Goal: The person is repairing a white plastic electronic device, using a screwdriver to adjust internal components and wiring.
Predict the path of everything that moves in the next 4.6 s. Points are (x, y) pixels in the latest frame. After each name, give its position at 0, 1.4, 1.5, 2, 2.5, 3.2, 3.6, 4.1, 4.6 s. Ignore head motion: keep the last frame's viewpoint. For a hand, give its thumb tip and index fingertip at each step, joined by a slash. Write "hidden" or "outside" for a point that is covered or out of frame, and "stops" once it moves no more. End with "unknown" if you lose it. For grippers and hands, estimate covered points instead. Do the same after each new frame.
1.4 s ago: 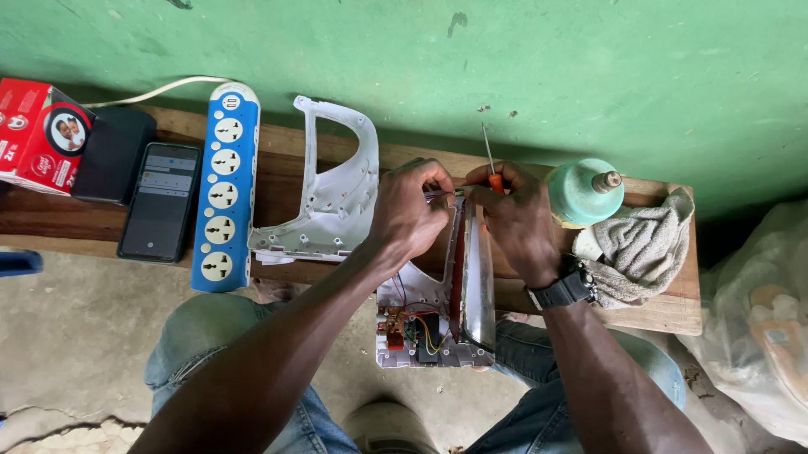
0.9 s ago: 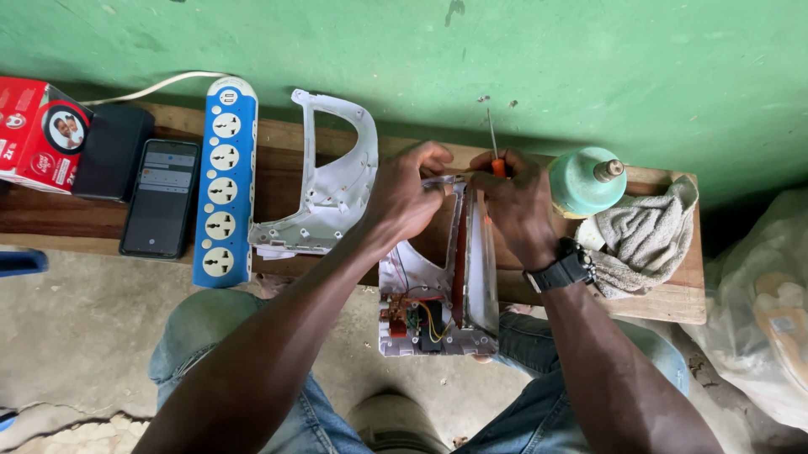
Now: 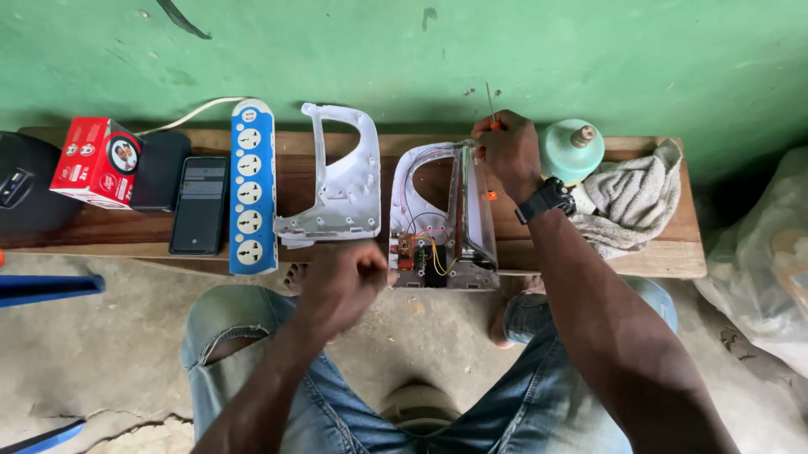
white plastic lamp body with circuit board and wires: (443, 221) (422, 217) stops
orange-handled screwdriver: (494, 120) (497, 207) (495, 202) (491, 193) (481, 142) (471, 139) (480, 127) stops
small orange switch slider: (490, 195) (490, 195) (490, 195) (489, 200) (462, 144) (450, 138) (456, 129) stops
left hand: (395, 279)/(382, 273) (393, 270)/(368, 241) (396, 268)/(367, 240) (390, 249)/(363, 226) (403, 166)/(400, 156) (432, 156)/(423, 143) (440, 147)/(433, 143) (447, 144)/(443, 138) (449, 145)/(442, 125)
right hand: (483, 136)/(477, 132) (486, 216)/(483, 212) (480, 209)/(485, 202) (480, 201)/(487, 195) (471, 155)/(465, 147) (457, 142)/(457, 141) (465, 133)/(461, 132) stops

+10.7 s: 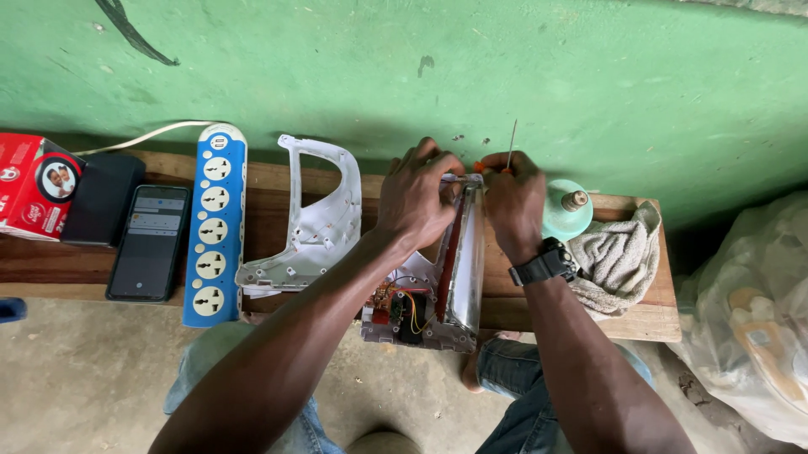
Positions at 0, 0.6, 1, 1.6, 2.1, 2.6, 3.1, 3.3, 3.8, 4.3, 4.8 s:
orange-handled screwdriver: (508, 168) (501, 172) (492, 172) (488, 170) (488, 169) (486, 166) (489, 168) (488, 168) (485, 183) (491, 176) (491, 174)
small orange switch slider: (478, 166) (474, 170) (464, 168) (457, 172) stops
left hand: (453, 191)/(453, 174) (440, 199)/(449, 174) (435, 205)/(447, 173) (443, 207)/(444, 174) (443, 206)/(443, 174) (452, 192)/(447, 171) (455, 194)/(449, 178) (454, 196)/(448, 178) (443, 198)/(445, 174) (461, 189)/(452, 169) (454, 189)/(449, 180)
right hand: (486, 171)/(481, 165) (486, 179)/(486, 168) (479, 174)/(476, 163) (468, 172)/(465, 163) (466, 176)/(462, 167) (472, 179)/(463, 169) (476, 177)/(466, 170) (477, 177)/(468, 169) (465, 193)/(465, 174) (474, 175)/(467, 178) (471, 176)/(466, 176)

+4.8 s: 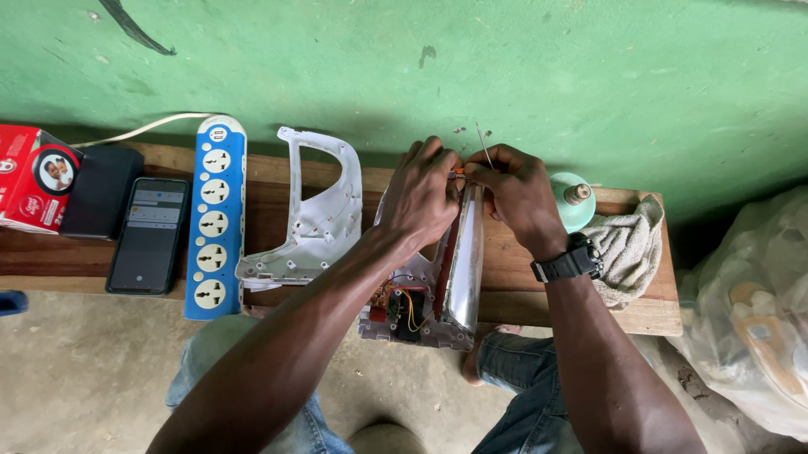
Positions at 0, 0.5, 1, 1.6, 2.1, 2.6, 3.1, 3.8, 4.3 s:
white plastic lamp body with circuit board and wires: (423, 267) (425, 267) (426, 261) (424, 264) (452, 230) (459, 224) (464, 220) (468, 212) (469, 209)
orange-handled screwdriver: (491, 168) (494, 167) (490, 166) (506, 185) (548, 217) (546, 217) (546, 217) stops
small orange switch slider: (458, 170) (459, 174) (452, 165) (448, 169) (472, 205) (477, 211) (480, 207) (484, 199) (486, 193)
left hand: (454, 183)/(448, 174) (448, 192)/(448, 181) (448, 177)/(443, 171) (453, 187)/(450, 168) (461, 213)/(468, 165) (465, 219)/(474, 194) (475, 220)/(483, 201) (471, 211)/(478, 183) (480, 205)/(480, 174)
right hand: (471, 170)/(466, 170) (471, 169)/(468, 169) (471, 166)/(467, 165) (467, 206)/(475, 184) (493, 244)/(520, 216) (486, 235)/(505, 191) (488, 232)/(507, 194) (491, 227)/(508, 187) (491, 218)/(509, 180)

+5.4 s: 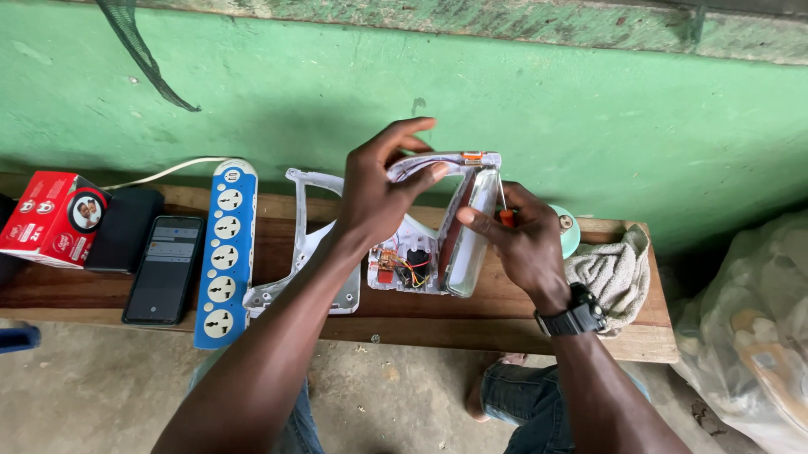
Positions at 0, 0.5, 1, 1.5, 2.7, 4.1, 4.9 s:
white plastic lamp body with circuit board and wires: (432, 233) (431, 243) (429, 261) (427, 265) (423, 263) (428, 260) (431, 257)
orange-handled screwdriver: (506, 212) (501, 202) (478, 204) (471, 212) (463, 235) stops
small orange switch slider: (472, 158) (465, 149) (455, 175) (452, 187) stops
left hand: (444, 171)/(434, 123) (393, 177)/(403, 195) (398, 196)/(405, 218) (414, 207)/(404, 214) (445, 257)/(406, 198) (453, 259)/(406, 204) (458, 262)/(402, 206)
right hand: (463, 215)/(474, 198) (461, 198)/(472, 207) (456, 205)/(463, 224) (444, 212)/(454, 228) (440, 232)/(465, 258) (460, 239)/(457, 240) (447, 238)/(459, 219)

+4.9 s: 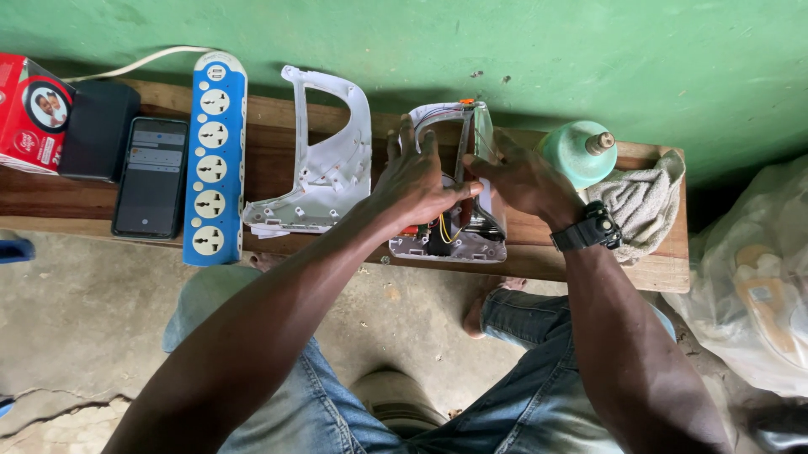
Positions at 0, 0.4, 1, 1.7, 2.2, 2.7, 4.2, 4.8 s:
white plastic lamp body with circuit board and wires: (449, 187) (450, 186) (449, 186) (454, 178) (456, 178) (464, 179) (462, 189) (453, 189)
orange-handled screwdriver: (492, 158) (497, 156) (498, 174) (513, 243) (515, 242) (506, 241) (525, 202) (524, 207)
small orange switch slider: (467, 102) (467, 102) (467, 102) (467, 102) (467, 102) (467, 102) (467, 102) (487, 102)
left hand: (481, 194)/(419, 125) (483, 194)/(420, 128) (482, 192)/(416, 126) (475, 177)/(427, 122) (477, 238)/(497, 189) (480, 238)/(500, 189) (470, 247)/(497, 202) (440, 164)/(410, 130)
right hand: (471, 166)/(483, 144) (476, 169)/(470, 159) (482, 171)/(495, 159) (500, 252)/(499, 244) (496, 245)/(492, 241) (485, 251)/(486, 244) (505, 189)/(496, 215) (508, 191)/(501, 210)

